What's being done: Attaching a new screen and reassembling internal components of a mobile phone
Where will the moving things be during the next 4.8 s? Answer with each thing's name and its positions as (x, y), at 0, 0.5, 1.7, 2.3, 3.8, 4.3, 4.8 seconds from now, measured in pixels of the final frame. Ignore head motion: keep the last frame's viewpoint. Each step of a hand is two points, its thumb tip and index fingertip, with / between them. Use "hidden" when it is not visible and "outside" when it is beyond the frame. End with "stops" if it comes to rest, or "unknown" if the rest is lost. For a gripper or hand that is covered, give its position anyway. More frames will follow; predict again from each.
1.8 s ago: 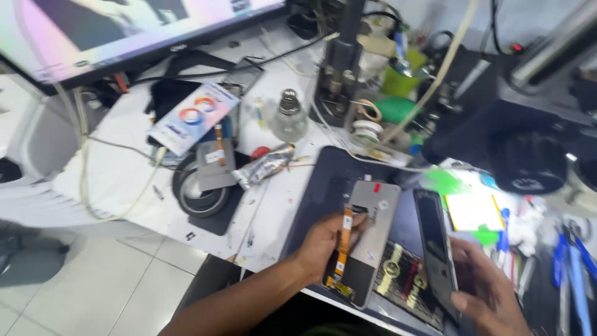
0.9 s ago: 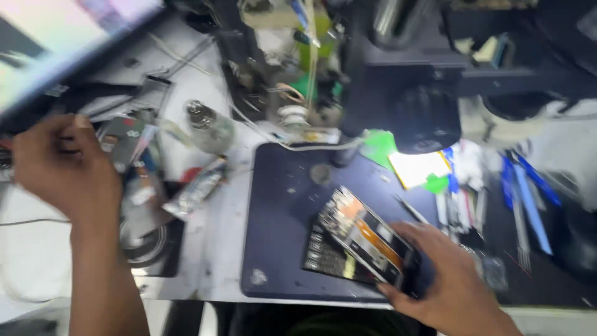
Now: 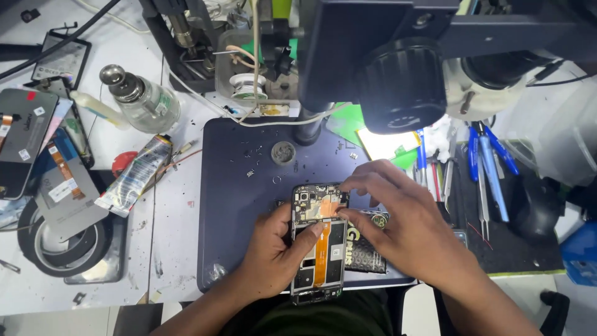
opened phone body with exposed circuit board: (319, 243) (319, 248) (322, 251) (317, 245) (314, 237) (333, 222) (331, 233)
left hand: (321, 225)/(327, 204) (324, 227)/(331, 211) (333, 236)/(338, 216) (317, 227)/(319, 197) (301, 218)/(304, 210) (305, 222)/(290, 165) (321, 268)/(297, 198)
right hand: (341, 213)/(341, 192) (341, 216)/(344, 197) (387, 218)/(360, 227) (377, 186)/(365, 182) (510, 160)/(518, 171) (533, 168)/(533, 168) (468, 181)/(468, 180)

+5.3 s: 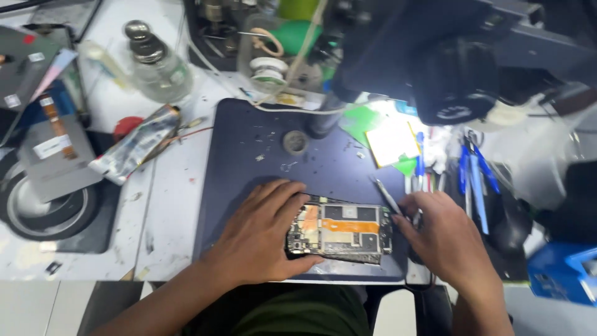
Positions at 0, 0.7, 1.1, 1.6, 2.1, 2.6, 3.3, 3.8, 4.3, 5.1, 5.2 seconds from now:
opened phone body with exposed circuit board: (338, 230) (335, 233) (333, 233) (335, 232) (334, 234) (337, 233) (337, 232) (341, 233) (341, 232) (355, 233) (355, 233)
silver precision screwdriver: (392, 203) (347, 207) (318, 199) (314, 201) (314, 200) (314, 199) (326, 206) (345, 203) (349, 203) (405, 180) (410, 185)
left hand: (323, 260)/(309, 198) (321, 263)/(306, 198) (320, 264)/(304, 197) (322, 265)/(307, 197) (322, 265)/(307, 195) (322, 266)/(306, 197) (316, 232)/(306, 200) (314, 226)/(306, 203) (310, 218)/(305, 205) (304, 186)/(295, 167) (323, 251)/(313, 195)
right hand: (399, 217)/(404, 215) (347, 212)/(349, 208) (325, 206)/(329, 205) (325, 205)/(340, 213) (328, 207)/(345, 212) (341, 216)/(313, 205) (342, 211)/(323, 211) (347, 205)/(344, 201) (351, 205)/(346, 201) (410, 191)/(416, 190) (409, 190)/(412, 189)

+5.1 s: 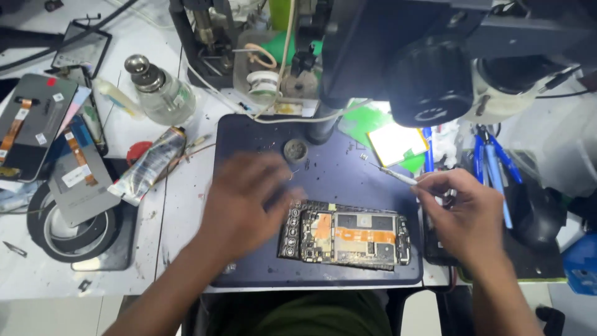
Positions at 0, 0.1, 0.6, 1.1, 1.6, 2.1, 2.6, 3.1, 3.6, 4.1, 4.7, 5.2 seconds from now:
opened phone body with exposed circuit board: (354, 237) (354, 237) (340, 238) (335, 241) (340, 242) (341, 243) (344, 242) (342, 237) (350, 237) (355, 236) (356, 238) (352, 235)
long steel tweezers: (477, 205) (477, 205) (477, 205) (477, 205) (477, 205) (477, 205) (477, 205) (477, 205) (477, 205) (477, 205) (494, 207) (538, 211)
left hand: (300, 195)/(290, 177) (326, 258)/(313, 202) (322, 272)/(306, 208) (320, 272)/(301, 210) (320, 274)/(302, 214) (321, 274)/(304, 213) (320, 274)/(305, 211) (317, 269)/(310, 213) (319, 270)/(312, 210) (319, 268)/(315, 208) stops
right hand: (415, 190)/(420, 188) (414, 189)/(417, 188) (324, 222)/(326, 216) (314, 222)/(312, 217) (320, 222)/(322, 218) (313, 229)/(315, 217) (314, 220)/(309, 218) (318, 264)/(312, 250) (472, 186)/(470, 188) (539, 189)/(522, 184) (483, 209)/(492, 220) (518, 219)/(521, 213)

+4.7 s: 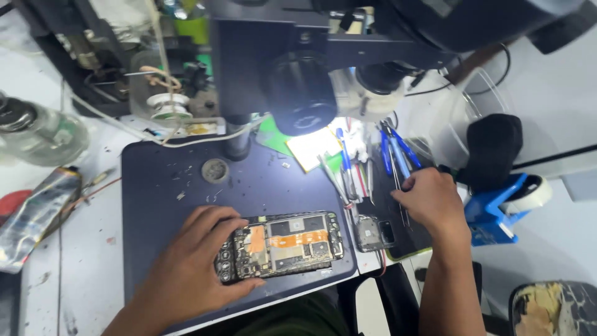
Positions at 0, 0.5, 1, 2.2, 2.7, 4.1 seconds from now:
opened phone body with exposed circuit board: (287, 245) (286, 241) (284, 239) (274, 243) (273, 242) (280, 241)
long steel tweezers: (399, 189) (435, 184) (305, 249) (315, 236) (298, 248) (300, 237)
left hand: (261, 283)/(245, 224) (261, 284)/(246, 223) (261, 288)/(244, 227) (246, 247)/(249, 238) (249, 265)/(233, 226) (254, 281)/(245, 251)
right hand: (396, 191)/(404, 200) (419, 195)/(420, 190) (279, 262)/(279, 262) (289, 242)/(298, 233) (279, 259)/(278, 252) (284, 253)/(293, 251)

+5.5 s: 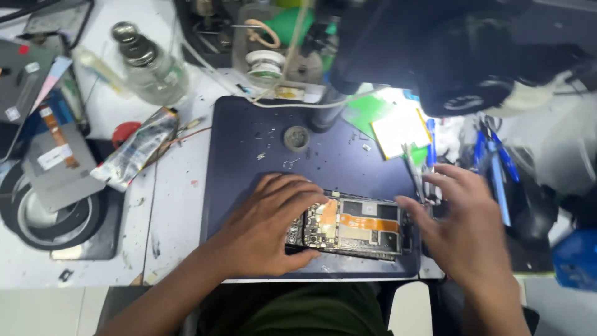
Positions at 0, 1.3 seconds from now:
right hand: (407, 199)/(428, 174) (333, 223)/(337, 207)

